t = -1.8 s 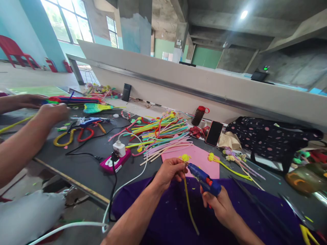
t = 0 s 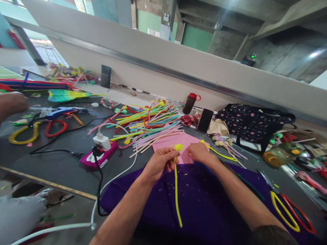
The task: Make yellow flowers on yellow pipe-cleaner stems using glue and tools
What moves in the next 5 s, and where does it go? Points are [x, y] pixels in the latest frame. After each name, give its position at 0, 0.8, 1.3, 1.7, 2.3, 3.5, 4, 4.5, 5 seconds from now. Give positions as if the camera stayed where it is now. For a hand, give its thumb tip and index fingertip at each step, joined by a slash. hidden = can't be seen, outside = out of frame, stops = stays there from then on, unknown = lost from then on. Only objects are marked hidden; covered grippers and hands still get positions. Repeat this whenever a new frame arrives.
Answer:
yellow pipe-cleaner flower with stem: [176, 184] [176, 187] [178, 187] [181, 187] [179, 187] [156, 192] [156, 193] [157, 193] [160, 189]
blue hot glue gun: [204, 160] [210, 163] stops
left hand: [179, 152]/[180, 157] [178, 153]/[180, 157] [181, 156]/[181, 159] [181, 157]/[181, 160] [179, 157]/[178, 160] [183, 169]/[182, 172] [183, 170]/[182, 173] [182, 169]/[183, 173] [183, 161]/[181, 166]
right hand: [190, 152]/[190, 153] [192, 152]/[191, 151] [190, 152]/[190, 150] [183, 155]/[183, 156] [182, 158]/[181, 157] [188, 162]/[187, 165] [188, 163]/[187, 166] [188, 163]/[187, 166] [199, 153]/[193, 152]

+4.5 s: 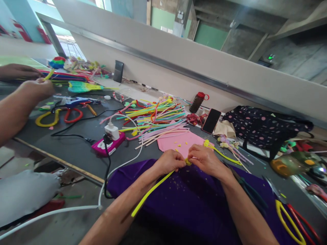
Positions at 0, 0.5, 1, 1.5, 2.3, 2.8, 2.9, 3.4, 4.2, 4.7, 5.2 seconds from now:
yellow pipe-cleaner flower with stem: [158, 184] [161, 181] [159, 178] [161, 179] [184, 174] [189, 177] [189, 178] [189, 180] [182, 174] [177, 179] [177, 178]
left hand: [185, 165]/[185, 168] [186, 157]/[184, 161] [189, 160]/[184, 166] [190, 161]/[185, 166] [183, 149]/[185, 146] [182, 152]/[182, 139] [182, 153]/[181, 137] [181, 153]/[182, 142] [182, 150]/[181, 152] [188, 158]/[186, 158] [188, 158]/[186, 158]
right hand: [190, 159]/[189, 162] [203, 151]/[197, 149] [187, 167]/[184, 152] [187, 160]/[185, 157] [181, 155]/[183, 160] [182, 160]/[184, 164] [181, 161]/[184, 165] [181, 162]/[184, 165] [183, 157]/[184, 160] [187, 162]/[185, 149] [187, 162]/[185, 152]

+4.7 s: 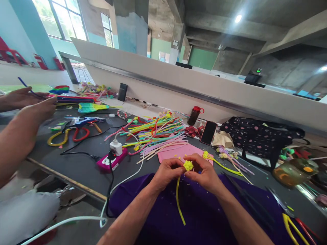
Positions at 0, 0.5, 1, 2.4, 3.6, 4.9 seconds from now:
yellow pipe-cleaner flower with stem: [177, 191] [177, 190] [177, 192] [177, 187] [177, 193] [203, 182]
left hand: [187, 170]/[185, 170] [186, 170]/[185, 170] [179, 160]/[178, 161] [180, 159]/[179, 160] [182, 162]/[181, 164] [201, 160]/[200, 163]
right hand: [186, 174]/[184, 161] [186, 173]/[184, 163] [216, 162]/[213, 157] [216, 174]/[213, 175] [212, 183]/[208, 176] [254, 202]/[242, 191]

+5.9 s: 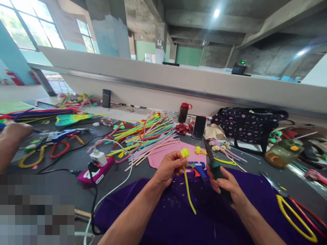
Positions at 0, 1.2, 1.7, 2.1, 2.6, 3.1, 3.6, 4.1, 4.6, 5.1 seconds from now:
yellow pipe-cleaner flower with stem: [186, 180] [184, 189] [183, 190] [185, 195] [194, 192] [199, 187] [201, 191] [192, 195] [197, 183] [199, 184]
dark green-handled pliers: [216, 170] [235, 187] stops
scissors with yellow and red handles: [286, 201] [286, 201] [288, 204] [322, 190] [224, 166] [210, 179] [210, 175] [215, 178] [201, 174] [201, 174]
left hand: [187, 160]/[185, 161] [188, 157]/[185, 161] [187, 156]/[186, 161] [187, 157]/[186, 160] [189, 161]/[188, 165] [199, 171]/[196, 170] [200, 171]/[202, 168] [190, 161]/[190, 164] [192, 164]/[192, 163] [194, 167]/[193, 166]
right hand: [217, 180]/[209, 168] [261, 188]/[257, 184] [294, 208]/[294, 198] [309, 194]/[320, 183] [216, 169]/[217, 149] [197, 182]/[202, 163] [199, 180]/[197, 173] [203, 181]/[209, 158] [205, 185]/[202, 161] [206, 186]/[202, 161]

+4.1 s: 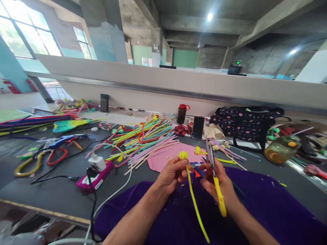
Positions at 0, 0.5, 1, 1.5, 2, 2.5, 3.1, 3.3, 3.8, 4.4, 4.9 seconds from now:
yellow pipe-cleaner flower with stem: [193, 195] [196, 183] [199, 184] [200, 183] [199, 181] [198, 180] [197, 180] [196, 175] [194, 176] stops
scissors with yellow and red handles: [215, 177] [201, 174] [201, 174] [201, 172] [201, 172] [201, 172] [202, 173] [209, 175] [201, 175] stops
right hand: [203, 180]/[208, 157] [205, 185]/[201, 161] [206, 186]/[201, 161] [206, 185]/[200, 162] [204, 184]/[200, 162] [205, 183]/[200, 163] [205, 184]/[201, 163] [204, 177]/[205, 161] [203, 184]/[199, 165] stops

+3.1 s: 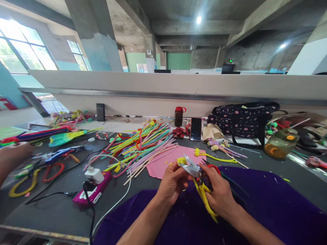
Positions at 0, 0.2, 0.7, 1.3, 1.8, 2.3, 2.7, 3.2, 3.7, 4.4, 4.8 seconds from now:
yellow pipe-cleaner flower with stem: [196, 185] [195, 180] [194, 181] [193, 184] [193, 182] [193, 181] [193, 179] [191, 180] [194, 183] stops
scissors with yellow and red handles: [201, 177] [208, 179] [200, 180] [199, 178] [200, 178] [199, 178] [202, 180] [204, 181] [205, 179] [202, 178] [201, 178]
right hand: [206, 187]/[200, 166] [204, 181]/[204, 163] [204, 188]/[198, 168] [206, 187]/[200, 167] [205, 188]/[200, 168] [206, 189]/[199, 168] [204, 188]/[200, 169] [202, 188]/[201, 167] [203, 185]/[202, 165] [204, 187]/[201, 167] [206, 187]/[201, 167]

